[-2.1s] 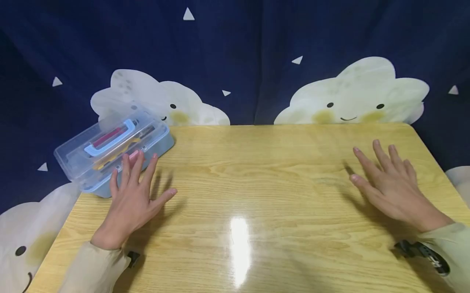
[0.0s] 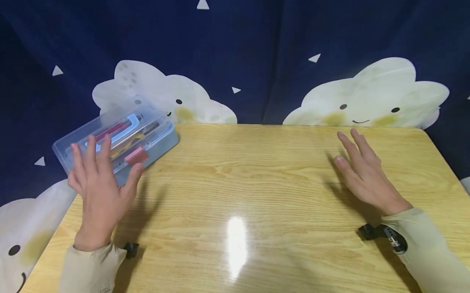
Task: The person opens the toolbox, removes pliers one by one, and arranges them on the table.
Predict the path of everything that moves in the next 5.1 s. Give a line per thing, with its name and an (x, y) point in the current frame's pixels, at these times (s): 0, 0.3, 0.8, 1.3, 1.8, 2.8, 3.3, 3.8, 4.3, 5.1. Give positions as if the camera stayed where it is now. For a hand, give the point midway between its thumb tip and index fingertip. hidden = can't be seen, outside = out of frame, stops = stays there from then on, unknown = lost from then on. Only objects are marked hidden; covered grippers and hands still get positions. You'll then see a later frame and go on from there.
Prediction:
left hand: (126, 152) (112, 146) (95, 147) (83, 150) (73, 154) (68, 157) (65, 157) stops

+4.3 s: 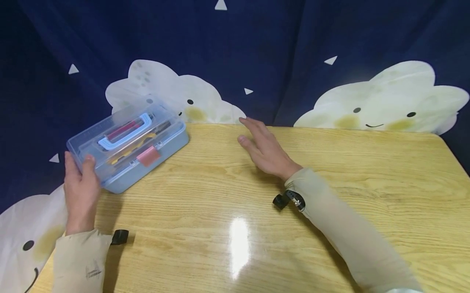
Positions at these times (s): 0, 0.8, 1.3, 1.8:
right hand: (242, 127) (219, 123) (202, 117) (185, 110)

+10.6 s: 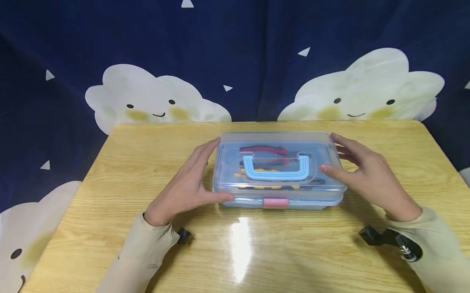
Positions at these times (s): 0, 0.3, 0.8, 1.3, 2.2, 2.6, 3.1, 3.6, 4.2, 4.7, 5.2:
right hand: (327, 150) (328, 149) (333, 147) (324, 166) (286, 214) (281, 211) (277, 217) (274, 218) (274, 210) (274, 209) (276, 201)

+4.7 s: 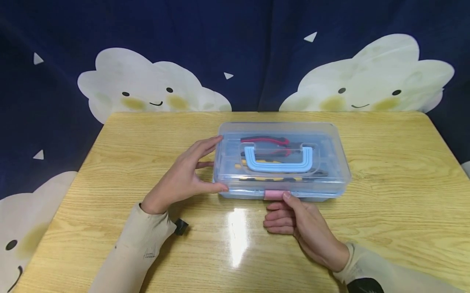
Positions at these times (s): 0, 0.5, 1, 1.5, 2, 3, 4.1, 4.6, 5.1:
right hand: (275, 201) (277, 193) (275, 193) (280, 193) (277, 194) (278, 196) (278, 197) (278, 197) (279, 192)

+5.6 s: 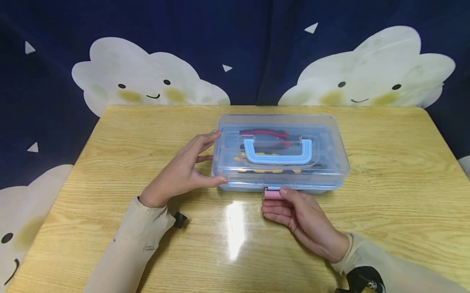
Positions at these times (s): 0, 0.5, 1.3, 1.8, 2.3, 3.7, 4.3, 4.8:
right hand: (273, 191) (272, 189) (272, 190) (264, 211) (274, 219) (354, 146) (334, 145) (332, 154)

